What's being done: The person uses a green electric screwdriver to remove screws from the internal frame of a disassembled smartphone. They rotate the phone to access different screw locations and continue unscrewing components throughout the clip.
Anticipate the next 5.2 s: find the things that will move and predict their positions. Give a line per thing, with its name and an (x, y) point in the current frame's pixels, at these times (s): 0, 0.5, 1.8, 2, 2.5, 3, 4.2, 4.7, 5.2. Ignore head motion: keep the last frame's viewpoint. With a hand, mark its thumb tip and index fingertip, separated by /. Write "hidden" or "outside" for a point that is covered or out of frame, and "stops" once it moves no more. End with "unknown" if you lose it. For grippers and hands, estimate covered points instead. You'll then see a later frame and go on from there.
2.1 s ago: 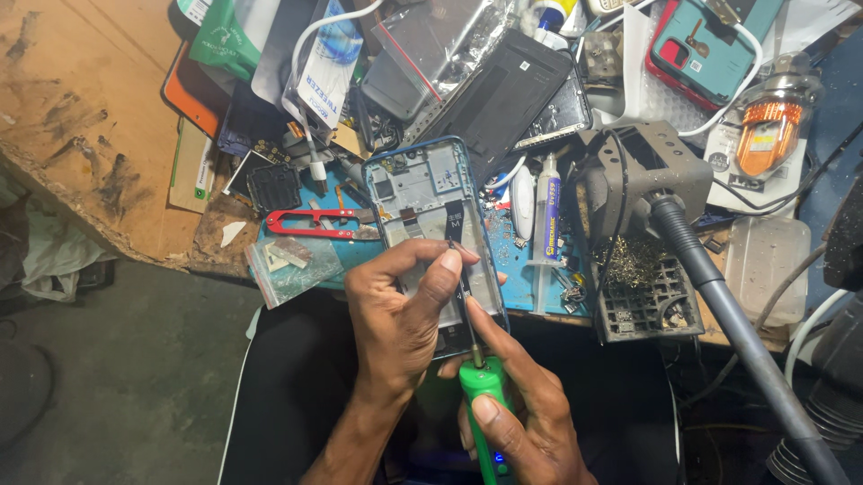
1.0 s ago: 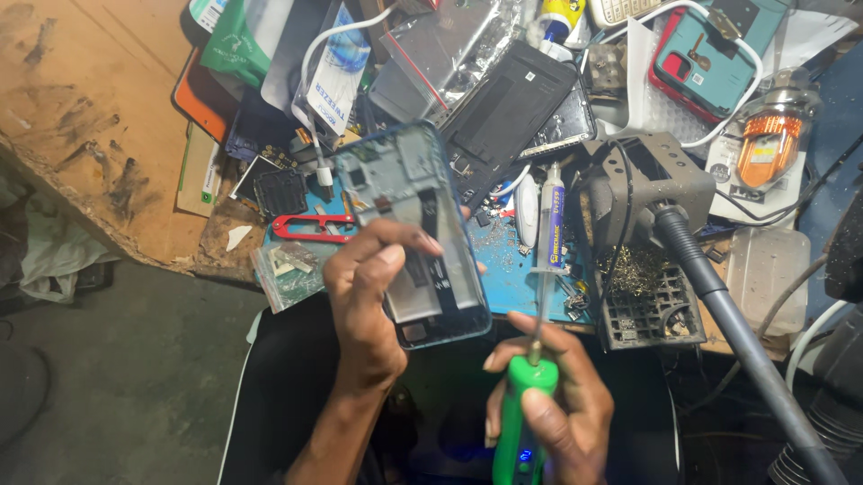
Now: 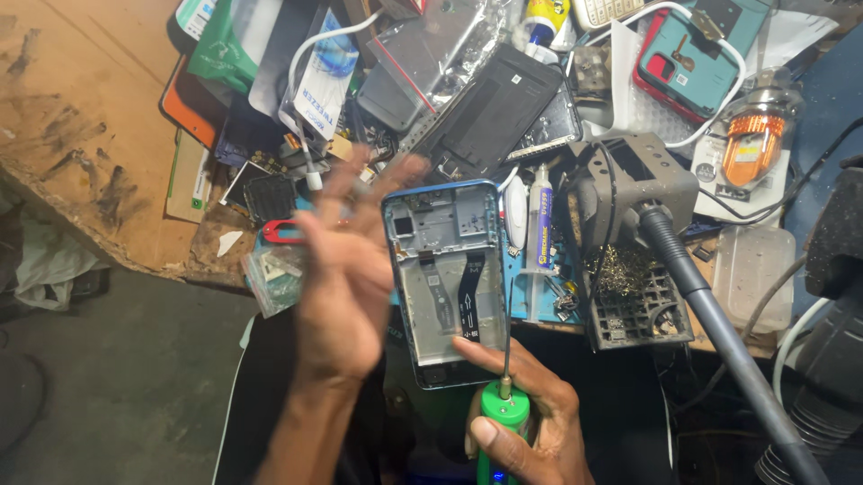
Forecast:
blue smartphone internal frame: (448, 283) (371, 230) (388, 211) (386, 212) (392, 216) stops
green electric screwdriver: (503, 431) (492, 426) (489, 413) (485, 415) (477, 411) stops
left hand: (306, 223)/(360, 151) (274, 208)/(364, 162) (388, 227)/(358, 169) (397, 228)/(356, 161) (394, 239)/(352, 171) (392, 233)/(349, 164) (393, 231)/(365, 172) stops
right hand: (481, 428)/(463, 347) (484, 399)/(468, 319) (482, 385)/(474, 313) (471, 381)/(475, 302) (464, 397)/(465, 306) stops

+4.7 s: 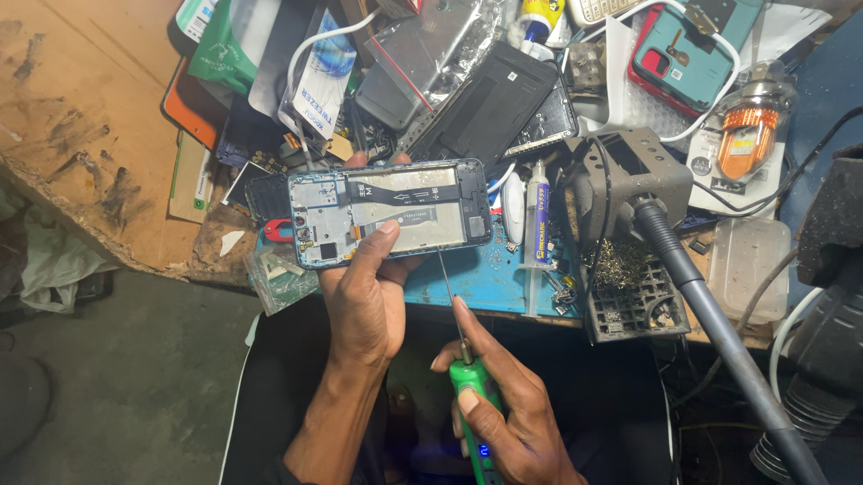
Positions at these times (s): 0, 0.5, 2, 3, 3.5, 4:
green electric screwdriver: (476, 411) (477, 411) (472, 413) (467, 413) (458, 414) (452, 415)
right hand: (463, 391)/(463, 307) (462, 389)/(462, 305) (457, 390)/(458, 304) (454, 392)/(455, 306) (440, 393)/(441, 304) (435, 401)/(430, 305)

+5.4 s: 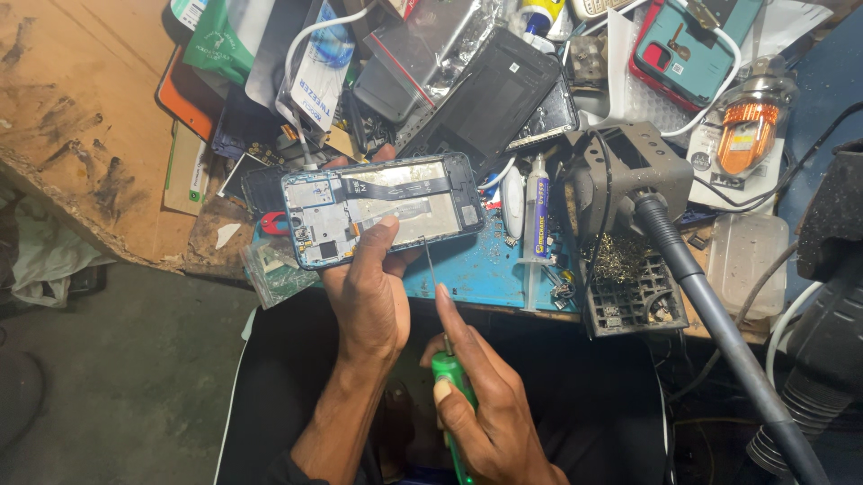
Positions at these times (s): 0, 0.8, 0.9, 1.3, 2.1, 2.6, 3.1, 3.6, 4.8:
green electric screwdriver: (456, 404) (452, 403) (447, 406) (442, 409) (439, 410) (447, 406) (438, 408) (447, 404) (471, 398)
right hand: (441, 383)/(445, 293) (440, 391)/(441, 290) (432, 393)/(437, 294) (427, 393)/(430, 297) (424, 401)/(426, 299) (430, 389)/(438, 293) (425, 395)/(429, 297) (432, 385)/(440, 290) (461, 368)/(478, 286)

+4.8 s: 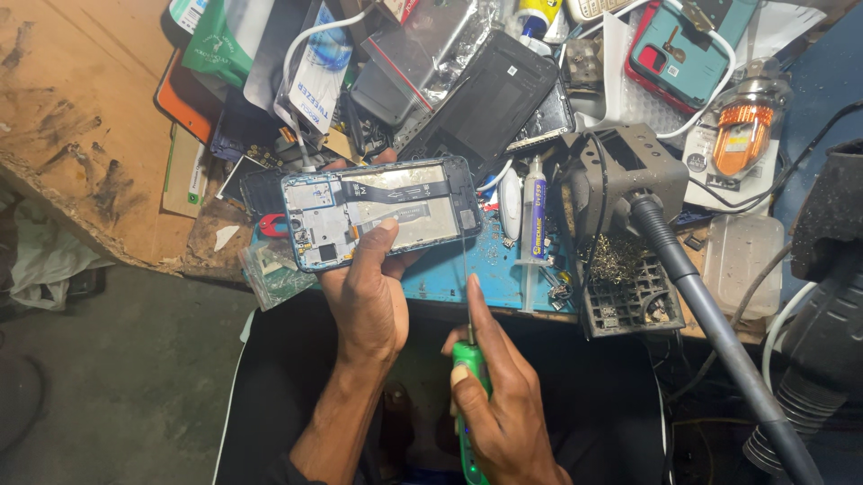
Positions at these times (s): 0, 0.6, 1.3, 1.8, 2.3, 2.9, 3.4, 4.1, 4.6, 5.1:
right hand: (461, 368)/(478, 286) (468, 362)/(492, 282) (466, 364)/(485, 288) (463, 369)/(483, 291) (468, 366)/(486, 289) (460, 378)/(474, 294) (466, 369)/(489, 290) (469, 370)/(491, 289) (472, 371)/(499, 287) (473, 370)/(499, 286)

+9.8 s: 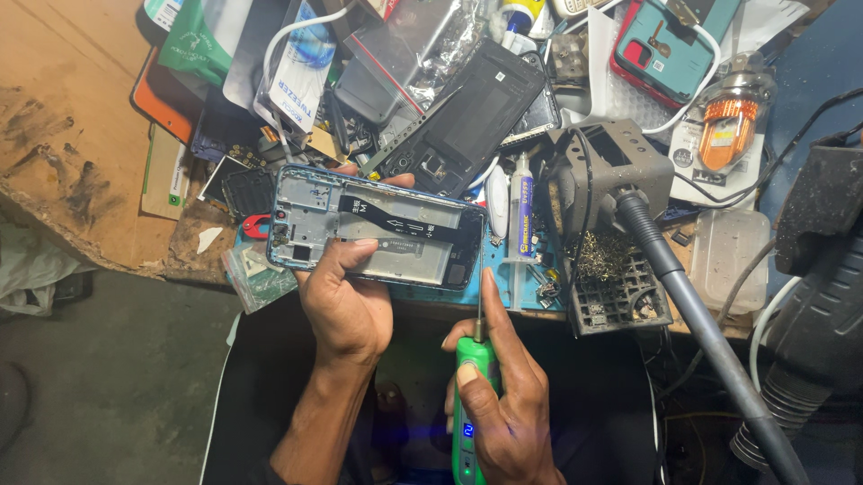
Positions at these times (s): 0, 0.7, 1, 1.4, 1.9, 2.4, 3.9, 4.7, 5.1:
blue smartphone internal frame: (376, 226) (378, 225) (379, 227) (377, 226) (381, 226) (382, 226) (378, 226) (385, 229) (395, 233)
green electric screwdriver: (472, 393) (469, 393) (469, 392) (467, 387) (467, 385) (466, 384) (461, 388) (458, 384) (450, 397)
left hand: (369, 250)/(349, 167) (370, 246)/(350, 165) (372, 248)/(352, 167) (372, 250)/(353, 165) (374, 246)/(353, 189) (375, 249)/(353, 176) (371, 247)/(351, 165) (379, 248)/(361, 186) (385, 243)/(366, 181)
right hand: (462, 363)/(493, 278) (458, 363)/(487, 280) (457, 361)/(489, 276) (456, 358)/(487, 270) (453, 357)/(482, 269) (452, 354)/(481, 268) (445, 358)/(476, 269) (446, 356)/(474, 268) (434, 375)/(454, 280)

